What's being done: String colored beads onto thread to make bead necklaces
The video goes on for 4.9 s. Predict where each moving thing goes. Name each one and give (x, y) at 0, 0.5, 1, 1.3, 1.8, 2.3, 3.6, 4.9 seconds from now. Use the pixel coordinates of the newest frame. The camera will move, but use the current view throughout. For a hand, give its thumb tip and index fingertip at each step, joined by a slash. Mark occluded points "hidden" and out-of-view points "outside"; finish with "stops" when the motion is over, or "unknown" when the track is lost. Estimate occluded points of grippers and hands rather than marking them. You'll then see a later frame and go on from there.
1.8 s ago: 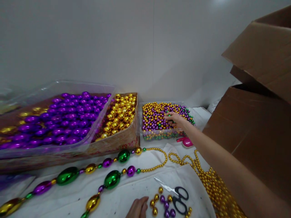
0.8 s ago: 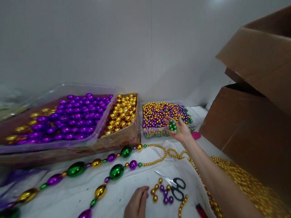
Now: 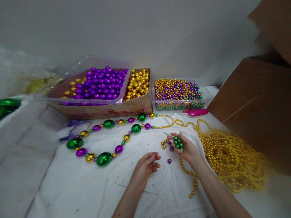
handful of small green beads: (178, 144) (174, 142) (171, 142) (173, 146) stops
black-handled scissors: (169, 136) (169, 136) (169, 136) (174, 140) (185, 140) (183, 142) stops
small green bead: hidden (155, 155) (152, 160) (152, 161) (155, 159) hidden hidden hidden
left hand: (156, 155)/(158, 154) (152, 148)/(160, 150) (153, 154)/(158, 154) (154, 155)/(157, 155) (154, 152)/(160, 153) (155, 144)/(163, 144) (115, 105)/(116, 101) (117, 104)/(121, 101)
right hand: (179, 134)/(172, 135) (177, 138)/(172, 135) (171, 142)/(169, 139) (180, 140)/(177, 140) (187, 138)/(183, 137) (175, 113)/(173, 115) unknown

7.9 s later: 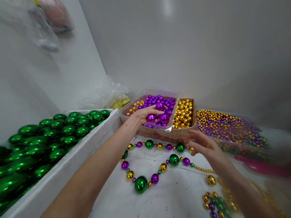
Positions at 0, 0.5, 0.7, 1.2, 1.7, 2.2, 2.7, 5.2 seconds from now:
handful of large purple beads: (158, 114) (190, 182) (191, 180) (198, 187) (200, 187) (199, 179) stops
large purple bead: hidden (208, 194) (243, 193) (228, 193) (220, 184) stops
large purple bead: hidden (199, 177) (207, 198) (207, 198) outside (213, 201) hidden hidden
left hand: (164, 115)/(166, 110) (197, 175)/(198, 170) (199, 171)/(198, 170) (198, 171)/(209, 179) (196, 170)/(208, 179) (185, 175)/(194, 174) outside/(54, 217) outside
right hand: (190, 144)/(188, 134) (206, 193)/(206, 182) (238, 191)/(239, 183) (226, 196)/(225, 183) outside (215, 210)/(211, 195) (152, 190)/(151, 181) outside

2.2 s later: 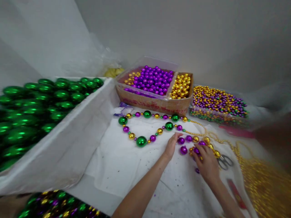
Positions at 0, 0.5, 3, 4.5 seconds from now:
large purple bead: (197, 151) hidden hidden (198, 143)
handful of large green oval beads: hidden hidden outside (108, 154)
pair of large green oval beads: hidden hidden outside (181, 172)
left hand: (178, 134)/(185, 135) (49, 158)/(74, 149) outside (103, 149)/(117, 141)
right hand: (197, 154)/(196, 147) (152, 141)/(151, 137) outside (176, 165)/(180, 154)

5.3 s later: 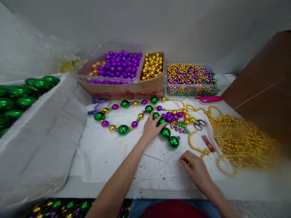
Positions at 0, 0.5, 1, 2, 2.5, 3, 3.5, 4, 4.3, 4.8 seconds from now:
long needle with thread: (156, 158) (188, 162) (229, 166) (215, 165) (209, 163) (206, 152) (202, 153) (200, 153) (200, 155) (198, 153)
small green bead: hidden hidden hidden (186, 133) (205, 150) (209, 165) (207, 167) (207, 169) (207, 171) (205, 168)
large gold bead: hidden hidden hidden (192, 120) (192, 120) (189, 118) (188, 127) (187, 129) (187, 129) (188, 131)
left hand: (166, 123)/(162, 116) (169, 125)/(170, 121) (192, 128)/(194, 130) (186, 131)/(185, 131) (202, 141)/(200, 138) (192, 122)/(192, 118) (184, 126)/(187, 124) (182, 127)/(186, 128) (182, 128)/(185, 128) (184, 130)/(187, 129)
right hand: (182, 158)/(182, 162) (184, 164)/(184, 166) (235, 169)/(228, 169) (228, 178)/(215, 170) (213, 169)/(206, 167) (213, 171)/(206, 171) (212, 176)/(206, 174) (211, 178)/(206, 175) (212, 179)/(207, 176) (209, 178)/(203, 174)

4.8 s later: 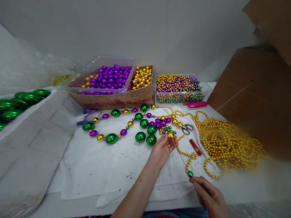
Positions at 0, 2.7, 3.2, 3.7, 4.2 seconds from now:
long needle with thread: (182, 159) (181, 163) (176, 160) (176, 163) (181, 165)
small green bead: (190, 174) (186, 175) (183, 174) (183, 177) (187, 177)
large gold bead: (171, 136) (170, 144) (160, 139) (162, 138) (167, 138)
left hand: (168, 136)/(171, 135) (169, 142)/(171, 138) (156, 134)/(162, 137) (156, 133)/(163, 137) (161, 133)/(168, 138)
right hand: (193, 184)/(189, 181) (190, 188)/(188, 182) (189, 185)/(184, 185) (189, 188)/(183, 187) (195, 189)/(188, 191)

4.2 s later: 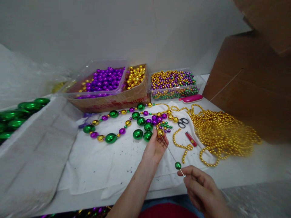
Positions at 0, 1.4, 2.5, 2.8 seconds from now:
long needle with thread: (172, 155) (177, 143) stops
small green bead: (178, 165) (182, 158) (186, 161) (185, 163)
large gold bead: (160, 133) (178, 148) (181, 151) (180, 153)
left hand: (155, 129)/(162, 132) (168, 131)/(171, 131) (168, 128)/(171, 126) (168, 128)/(170, 128)
right hand: (184, 175)/(180, 178) (184, 162)/(182, 165) (187, 165)/(186, 171) (187, 167)/(186, 173)

